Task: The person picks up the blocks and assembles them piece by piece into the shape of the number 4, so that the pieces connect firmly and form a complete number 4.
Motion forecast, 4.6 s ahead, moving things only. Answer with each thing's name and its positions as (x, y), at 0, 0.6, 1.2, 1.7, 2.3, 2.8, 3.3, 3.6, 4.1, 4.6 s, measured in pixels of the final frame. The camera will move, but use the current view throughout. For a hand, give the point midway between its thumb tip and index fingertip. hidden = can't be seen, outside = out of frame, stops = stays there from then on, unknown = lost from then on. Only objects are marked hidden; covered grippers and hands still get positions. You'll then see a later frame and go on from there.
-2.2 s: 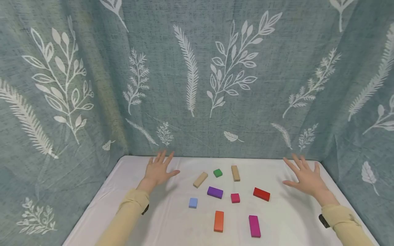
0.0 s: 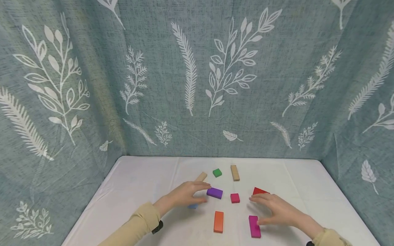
orange rectangular block: (219, 222) (219, 222) (219, 222) (219, 222) (219, 222) (219, 222) (219, 222) (221, 221) (226, 218) (233, 215)
left hand: (201, 192) (206, 208) (208, 215) (209, 217) (210, 219) (210, 218) (210, 218) (212, 217) (217, 214) (223, 211)
right hand: (243, 208) (243, 218) (244, 223) (244, 222) (244, 222) (244, 223) (244, 223) (245, 223) (247, 221) (248, 220)

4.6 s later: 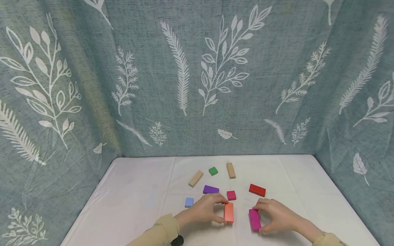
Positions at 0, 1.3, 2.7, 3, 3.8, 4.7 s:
magenta rectangular block: (255, 219) (256, 219) (256, 220) (255, 220) (251, 214) (241, 212)
left hand: (219, 209) (223, 204) (225, 199) stops
right hand: (244, 217) (246, 217) (245, 218) (245, 218) (241, 212) (232, 211)

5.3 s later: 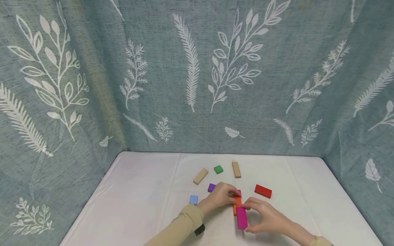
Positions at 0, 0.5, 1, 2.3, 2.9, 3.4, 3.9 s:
right hand: (232, 216) (231, 218) (230, 219) (230, 222) (230, 222) (231, 218) (235, 207)

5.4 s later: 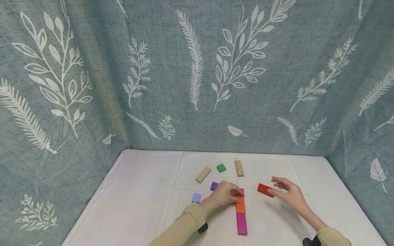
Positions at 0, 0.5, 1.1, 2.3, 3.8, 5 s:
red rectangular block: (266, 190) (266, 190) (266, 190) (266, 190) (261, 180) (254, 173)
right hand: (260, 181) (261, 183) (261, 188) (261, 190) (255, 179) (248, 172)

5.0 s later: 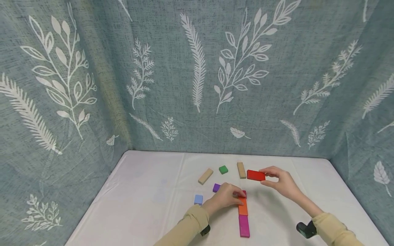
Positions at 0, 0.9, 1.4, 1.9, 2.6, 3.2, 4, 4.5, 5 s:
red rectangular block: (256, 176) (255, 186) (255, 191) (255, 195) stops
right hand: (250, 175) (249, 184) (249, 189) (248, 192) (248, 193) (247, 194) (247, 194) (249, 187) (248, 179)

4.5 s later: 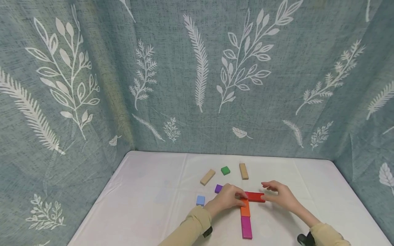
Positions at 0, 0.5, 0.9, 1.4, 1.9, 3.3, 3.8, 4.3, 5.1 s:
right hand: (251, 188) (250, 179) (249, 173) (247, 165) (246, 163) (237, 171) (236, 171) (236, 171) (240, 168)

